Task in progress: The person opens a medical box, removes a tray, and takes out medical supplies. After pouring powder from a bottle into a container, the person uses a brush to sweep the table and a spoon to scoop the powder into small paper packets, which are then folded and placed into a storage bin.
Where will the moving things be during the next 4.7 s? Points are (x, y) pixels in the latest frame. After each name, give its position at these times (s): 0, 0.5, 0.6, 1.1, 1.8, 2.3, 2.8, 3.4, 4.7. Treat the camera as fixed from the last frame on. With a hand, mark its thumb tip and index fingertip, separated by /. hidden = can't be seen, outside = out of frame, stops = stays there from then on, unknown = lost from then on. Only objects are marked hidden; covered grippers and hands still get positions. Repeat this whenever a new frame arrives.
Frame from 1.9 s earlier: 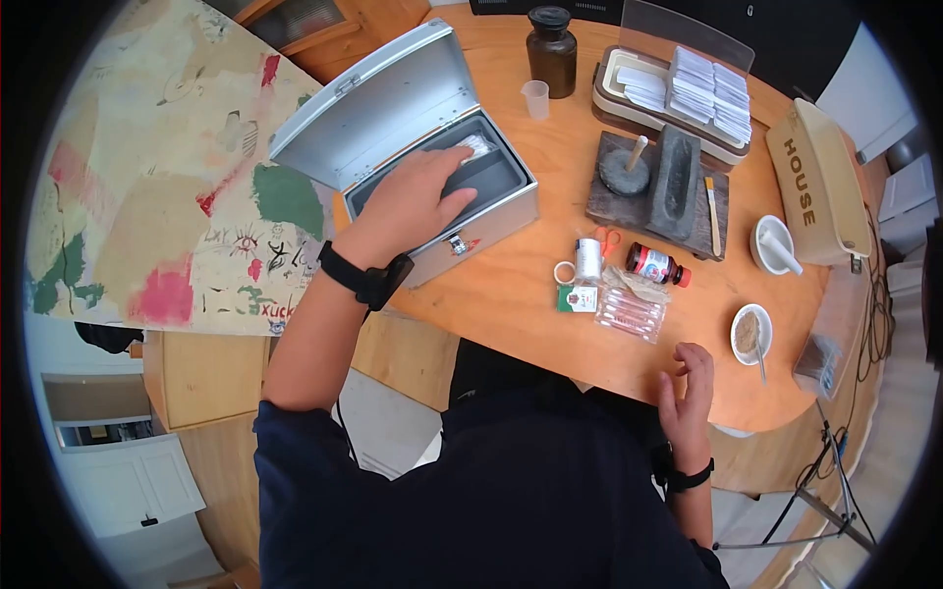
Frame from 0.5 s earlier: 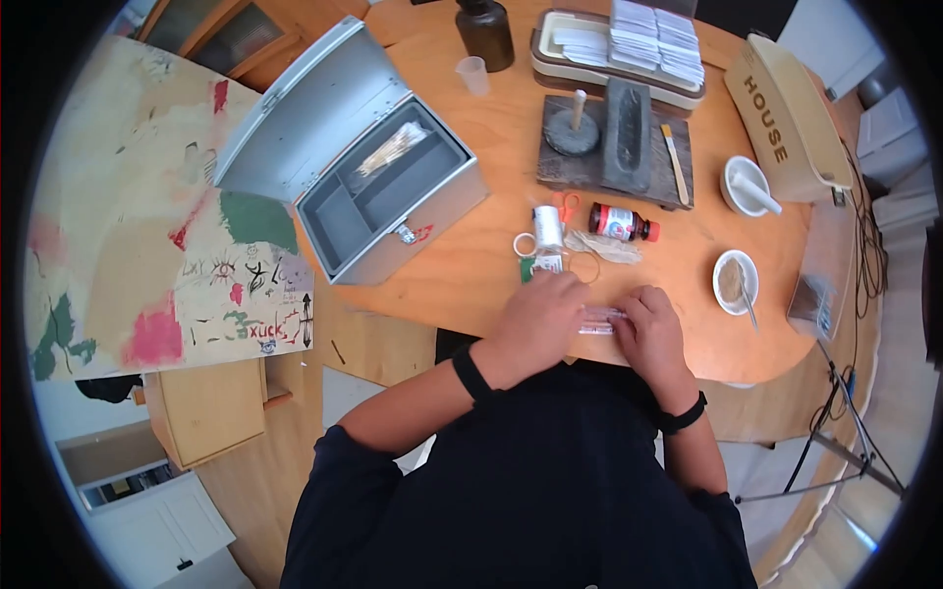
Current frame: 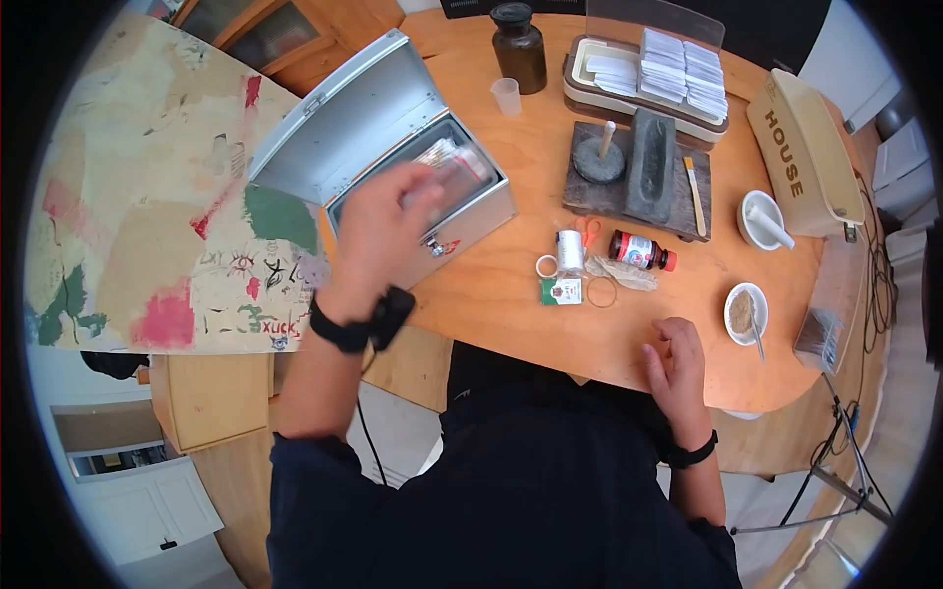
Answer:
clear packet of red swabs: (458, 168) (432, 158) (433, 158) stops
crumpled translucent gloves: (622, 272) (622, 272) (622, 272) (622, 272) (622, 272) (617, 273) (622, 274) (649, 301) (470, 183)
left hand: (438, 197)/(434, 178) (411, 170)/(411, 158) (413, 172)/(415, 165) (478, 279)/(483, 263) (532, 333)/(533, 326) (541, 332)/(541, 327) (584, 297)/(587, 281) (630, 290)/(643, 273) (495, 227)/(497, 212)

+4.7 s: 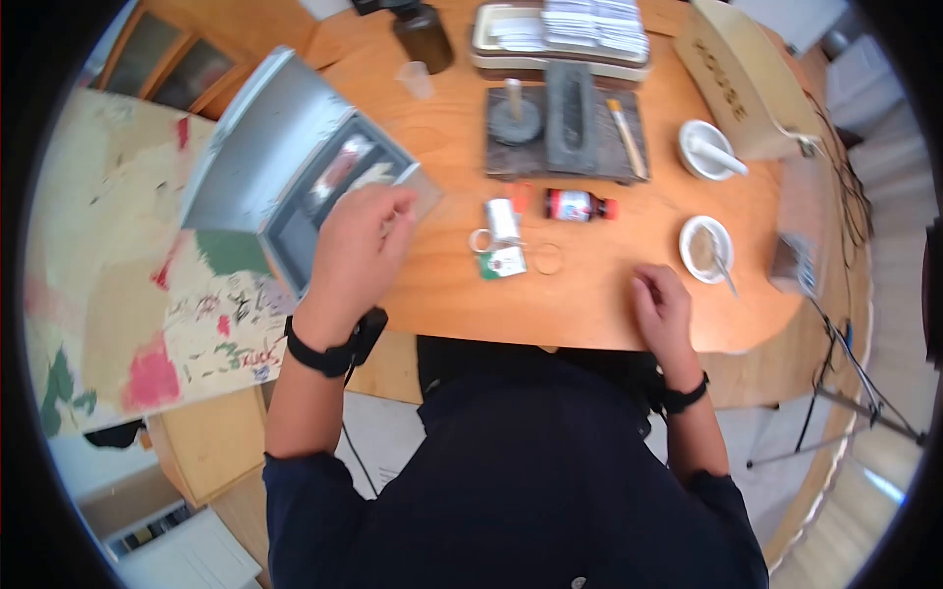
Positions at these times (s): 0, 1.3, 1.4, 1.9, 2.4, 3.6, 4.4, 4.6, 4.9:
brown medicine bottle with red cap: (576, 206) (338, 184) (332, 186) (369, 185) stops
white gauze roll: (502, 221) (502, 221) (502, 221) (502, 221) (502, 221) (283, 227) (296, 227) stops
left hand: (406, 215)/(406, 199) (338, 208)/(327, 170) (334, 210)/(320, 170) (354, 209)/(346, 184) (457, 259)/(453, 233) (285, 238)/(270, 202) (301, 239)/(285, 209) (303, 240)/(288, 213) (492, 285)/(497, 258)
right hand: (637, 281)/(638, 272) (641, 283)/(641, 270) (641, 283)/(641, 270) (648, 290)/(646, 279) (623, 287)/(624, 275) (623, 298)/(619, 289) (622, 302)/(619, 293) (624, 303)/(621, 294) (584, 301)/(584, 289)

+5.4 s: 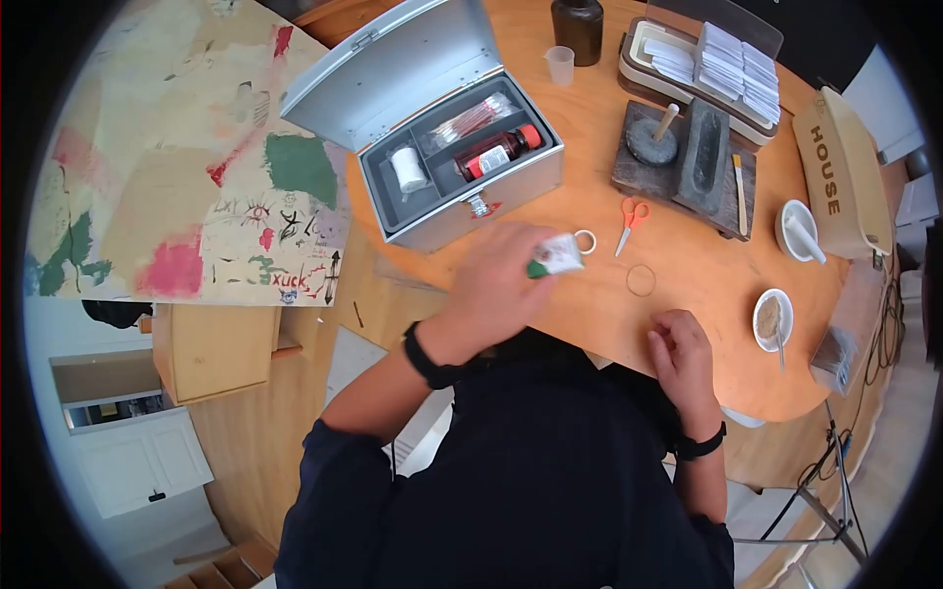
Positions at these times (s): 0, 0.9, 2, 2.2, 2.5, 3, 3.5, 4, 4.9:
white gauze roll: (408, 169) (408, 169) (409, 170) (394, 151) (428, 113) (439, 119) stops
small green and white box: (554, 258) (604, 284) (642, 299) (645, 302) (641, 299) (591, 279) (392, 166) (408, 168) (394, 166)
left hand: (545, 276)/(550, 232) (563, 287)/(574, 248) (413, 184)/(405, 151) (400, 167)/(395, 129) (425, 130)/(412, 91) (596, 303)/(595, 252) (411, 185)/(386, 129) (414, 185)/(404, 132) (390, 184)/(383, 160)
right hand: (656, 334)/(660, 323) (626, 297)/(620, 286) (658, 308)/(653, 299) (660, 310)/(656, 301) (655, 309)/(653, 298) (596, 308)/(605, 294) (599, 319)/(602, 309) (629, 325)/(630, 319) (626, 314)/(627, 305)

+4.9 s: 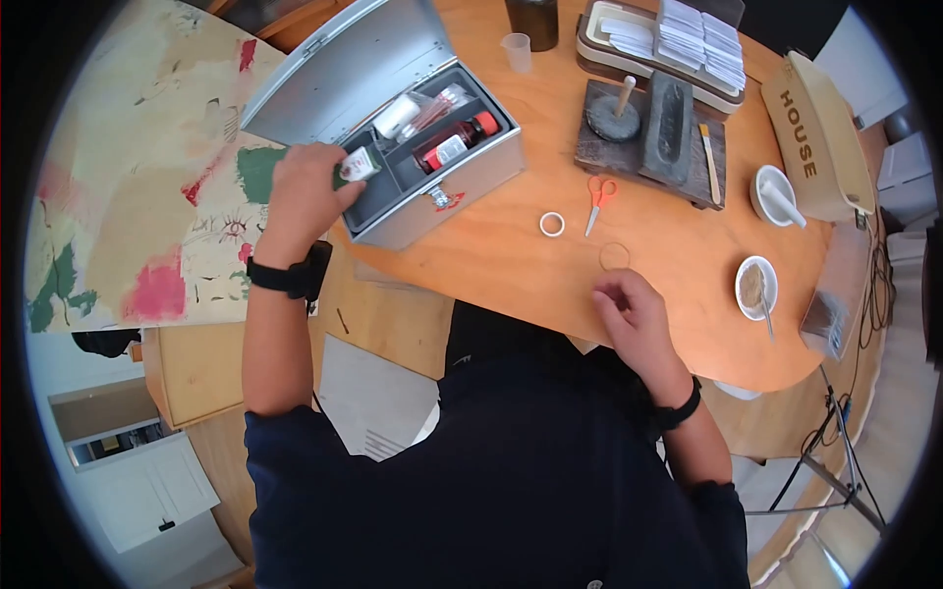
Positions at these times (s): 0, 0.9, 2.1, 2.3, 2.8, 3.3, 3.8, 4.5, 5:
white gauze roll: (396, 116) (396, 116) (396, 116) (390, 114) (372, 108) (369, 171) (377, 184) stops
small green and white box: (355, 166) (499, 263) (360, 161) stops
small white tape roll: (551, 224) (570, 249) (360, 168) (355, 155) stops
thin rubber band: (614, 258) (614, 258) (614, 258) (614, 258) (614, 258) (614, 258) (614, 258) (499, 175) (401, 119)
left hand: (352, 185)/(343, 161) (489, 280)/(478, 255) (335, 218)/(325, 206) (342, 229)/(331, 212) (351, 233)/(336, 216) (354, 234)/(340, 214) stops
right hand: (600, 293)/(600, 284) (577, 262)/(573, 253) (366, 172)/(362, 171) (363, 139)/(352, 136) (370, 119)/(355, 108) (352, 195)/(370, 175) (603, 199)/(611, 203) (621, 247)/(629, 246) (400, 103)/(415, 103)

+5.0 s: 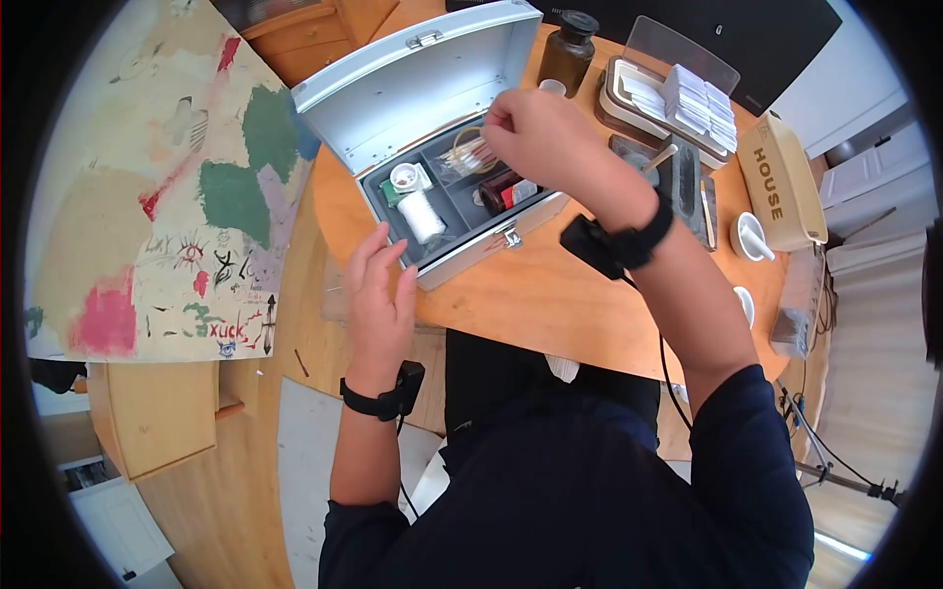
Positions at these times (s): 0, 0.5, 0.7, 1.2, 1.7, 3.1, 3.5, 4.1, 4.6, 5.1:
small orange-handled scissors: (619, 244) (619, 244) (621, 242) (621, 249) (613, 261) (423, 190) (425, 197) (422, 194) (426, 196) (422, 183)
left hand: (406, 269)/(400, 245) (409, 269)/(405, 245) (404, 268)/(401, 244) (407, 268)/(401, 244) (430, 255)/(422, 223) (431, 272)/(415, 231) (433, 270)/(417, 231) unknown
right hand: (496, 133)/(503, 136) (636, 240)/(643, 246) (618, 249)/(633, 260) (627, 266)/(635, 271) (624, 283)/(630, 286) (444, 216)/(462, 215) (447, 188)/(444, 178) (426, 175)/(434, 170) (440, 155)/(440, 147) (432, 166)/(439, 159)

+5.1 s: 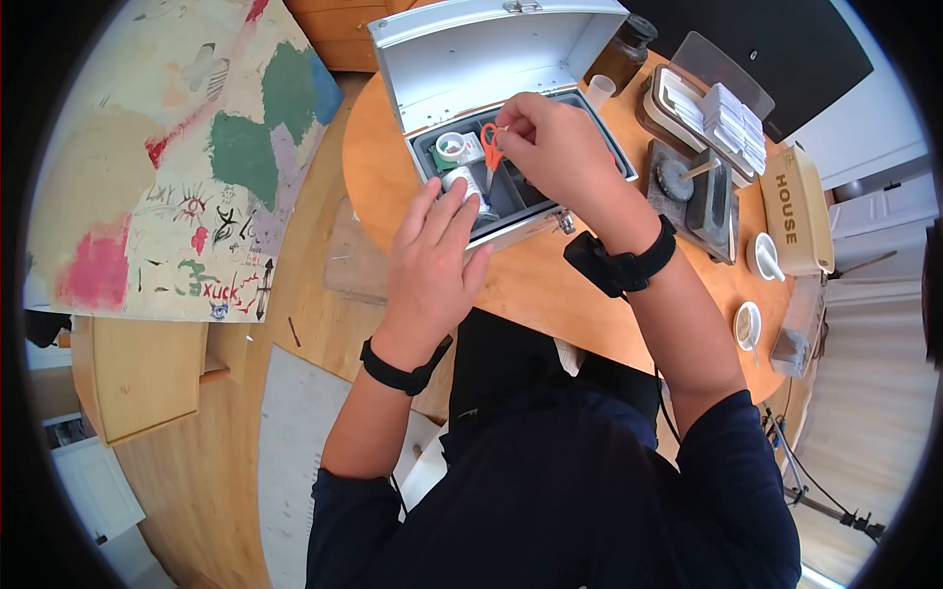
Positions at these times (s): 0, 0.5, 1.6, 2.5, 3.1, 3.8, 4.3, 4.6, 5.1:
silver metal first-aid box: (511, 135) (511, 135) (511, 135) (523, 162) (525, 162) (495, 111) (502, 46) stops
small orange-handled scissors: (492, 152) (484, 156) (507, 183) hidden hidden hidden hidden hidden hidden
right hand: (501, 137)/(507, 131) (515, 158)/(510, 151) (608, 253)/(598, 241) (568, 248)/(556, 227) (560, 227)/(571, 230) (602, 243)/(623, 189) (715, 313)/(722, 291) (783, 211)/(780, 203) (755, 171)/(744, 171)

